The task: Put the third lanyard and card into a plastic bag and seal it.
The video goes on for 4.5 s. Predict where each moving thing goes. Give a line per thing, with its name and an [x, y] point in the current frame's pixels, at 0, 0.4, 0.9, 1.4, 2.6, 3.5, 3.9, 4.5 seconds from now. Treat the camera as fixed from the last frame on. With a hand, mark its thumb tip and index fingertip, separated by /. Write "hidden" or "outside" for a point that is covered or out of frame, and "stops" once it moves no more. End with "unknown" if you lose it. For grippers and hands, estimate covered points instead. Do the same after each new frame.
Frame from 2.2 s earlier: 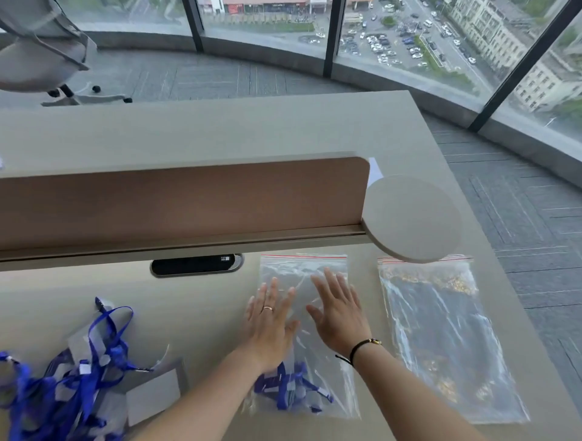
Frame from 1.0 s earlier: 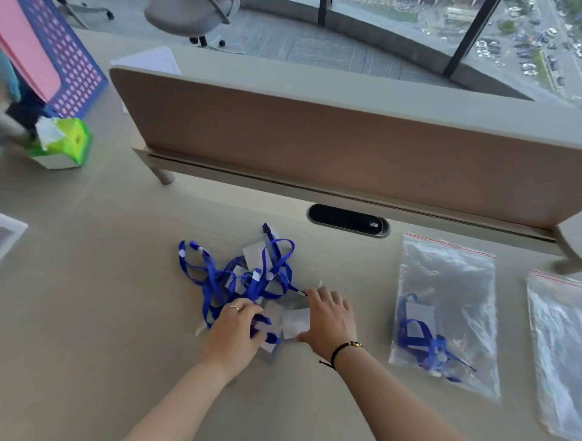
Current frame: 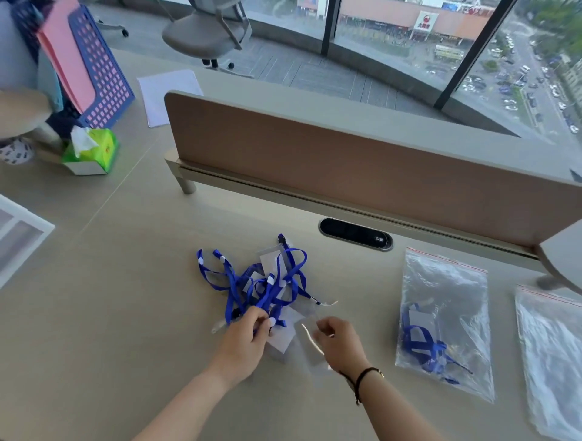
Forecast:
clear card holder with white card: [314, 346] [301, 333] [346, 317] [414, 297] [413, 318] [569, 346] [544, 321] [534, 325]
blue lanyard: [266, 311] [292, 307] [296, 312] [305, 297] [425, 333] outside outside [576, 327]
clear zip plastic bag: [553, 364] [553, 364] [553, 364] [553, 364] [553, 364] [553, 364] [553, 364] [548, 378]
left hand: [270, 320]/[269, 329] [300, 315]/[305, 317] [304, 301]/[294, 294] [244, 266]/[242, 308] [440, 309]/[462, 304] outside outside [574, 326]/[576, 334]
right hand: [317, 332]/[319, 338] [311, 302]/[289, 320] [366, 288]/[347, 300] [443, 285]/[426, 295] [451, 320]/[418, 321] outside outside outside

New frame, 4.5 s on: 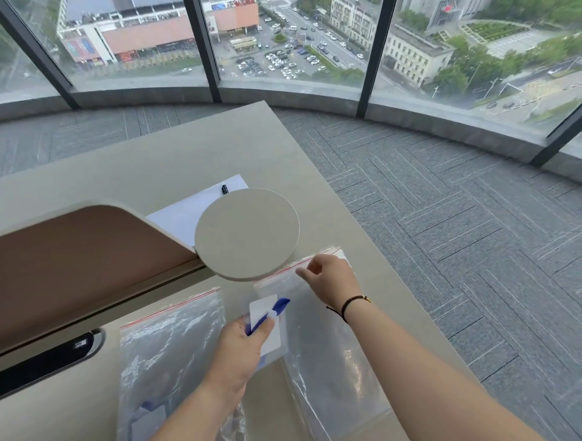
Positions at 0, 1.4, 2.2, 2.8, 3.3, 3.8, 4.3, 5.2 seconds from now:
clear card holder with white card: [266, 325] outside hidden outside outside outside outside outside
blue lanyard: [264, 323] outside hidden outside outside outside outside outside
clear zip plastic bag: [332, 346] outside outside outside outside outside outside outside
left hand: [273, 314]/[280, 321] outside unknown
right hand: [301, 269]/[311, 276] outside outside outside outside outside outside outside

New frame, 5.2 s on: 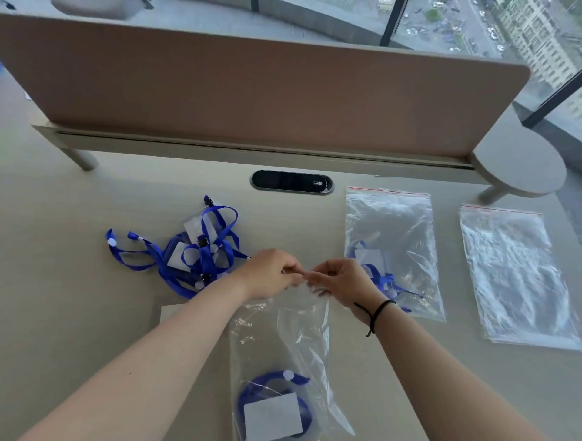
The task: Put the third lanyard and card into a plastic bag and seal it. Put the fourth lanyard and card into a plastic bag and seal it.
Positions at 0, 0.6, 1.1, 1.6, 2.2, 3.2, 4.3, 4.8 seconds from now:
clear card holder with white card: [272, 417] [273, 422] [273, 423] [274, 423] [280, 421] [360, 310] [388, 274] [388, 274]
blue lanyard: [273, 396] [274, 400] [275, 399] [276, 399] [282, 402] [365, 302] [387, 267] [387, 267]
clear zip plastic bag: [282, 364] [280, 369] [281, 368] [283, 370] [303, 370] [373, 271] [397, 251] [397, 251]
left hand: [305, 278]/[305, 279] [301, 279]/[300, 287] [309, 282]/[312, 283] [310, 284]/[308, 291] [262, 282]/[258, 292] [330, 241]/[328, 246] [395, 241]/[383, 216] [307, 256]/[302, 238]
right hand: [306, 275]/[308, 280] [316, 282]/[318, 284] [314, 282]/[316, 287] [315, 285]/[319, 291] [361, 287]/[362, 295] [422, 255]/[411, 253] [410, 231]/[413, 211] [312, 248]/[314, 233]

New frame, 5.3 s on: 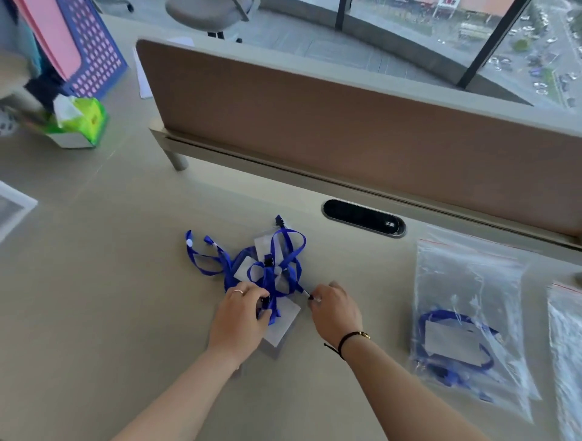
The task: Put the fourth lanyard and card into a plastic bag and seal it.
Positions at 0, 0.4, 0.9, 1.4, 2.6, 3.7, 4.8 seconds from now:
blue lanyard: [268, 284] [258, 289] [230, 273] [193, 321] [196, 363] [476, 356] [568, 325]
clear card holder with white card: [248, 270] [248, 270] [248, 270] [242, 315] [246, 340] [457, 344] [534, 338]
clear zip plastic bag: [567, 359] [567, 359] [567, 359] [567, 359] [567, 359] [567, 359] outside
left hand: [267, 311]/[267, 295] [276, 307]/[289, 298] [200, 255]/[222, 263] [180, 306]/[198, 307] [215, 315]/[208, 335] [513, 350]/[531, 361] outside
right hand: [317, 296]/[315, 303] [290, 321]/[291, 324] [293, 316]/[292, 320] [246, 329]/[249, 332] [255, 340]/[258, 351] [523, 381]/[508, 396] outside

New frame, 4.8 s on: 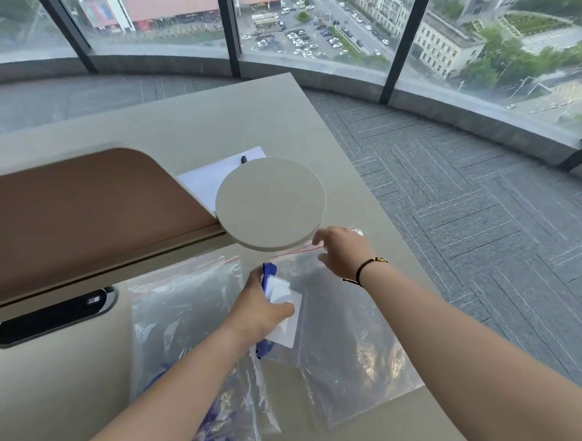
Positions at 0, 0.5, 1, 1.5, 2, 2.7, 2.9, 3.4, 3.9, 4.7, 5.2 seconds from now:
blue lanyard: [266, 305] [268, 292] [255, 284] [276, 304] [288, 385] outside outside outside hidden outside outside
clear card holder with white card: [284, 316] [294, 289] [283, 276] [282, 337] [293, 398] outside outside outside hidden outside outside
clear zip plastic bag: [350, 327] [351, 350] [344, 378] [339, 387] [311, 387] outside outside outside outside outside [191, 374]
left hand: [291, 305]/[276, 272] [288, 285]/[297, 268] [278, 279]/[281, 259] [284, 330]/[290, 331] [294, 387]/[281, 339] outside outside outside outside outside [109, 307]/[108, 309]
right hand: [325, 251]/[315, 244] [325, 285]/[318, 287] [321, 325]/[317, 328] [299, 331]/[297, 332] [287, 354]/[290, 353] outside outside outside unknown

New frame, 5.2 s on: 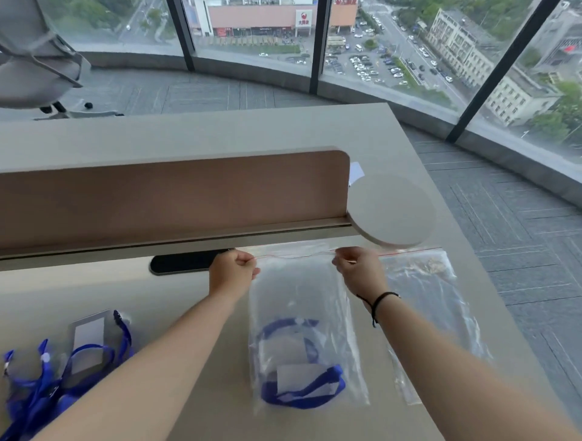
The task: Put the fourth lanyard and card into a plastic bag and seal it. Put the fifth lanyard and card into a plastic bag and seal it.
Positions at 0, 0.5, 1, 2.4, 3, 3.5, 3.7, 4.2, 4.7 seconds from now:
blue lanyard: [303, 387] [304, 374] stops
clear card holder with white card: [305, 379] [303, 366] stops
clear card holder with white card: [108, 417] [108, 417] [108, 417] [108, 417] [107, 419] outside [77, 438] outside outside
blue lanyard: [50, 393] [50, 393] [50, 393] [50, 393] [63, 396] [53, 404] [46, 415] outside outside
left hand: [251, 262]/[254, 263] [304, 312]/[289, 276] [300, 314]/[285, 277] [187, 356]/[188, 334] outside outside outside outside outside
right hand: [336, 260]/[332, 255] [300, 292]/[316, 256] [295, 302]/[304, 271] [200, 345]/[215, 319] outside/[115, 394] outside/[89, 412] [67, 439]/outside outside outside

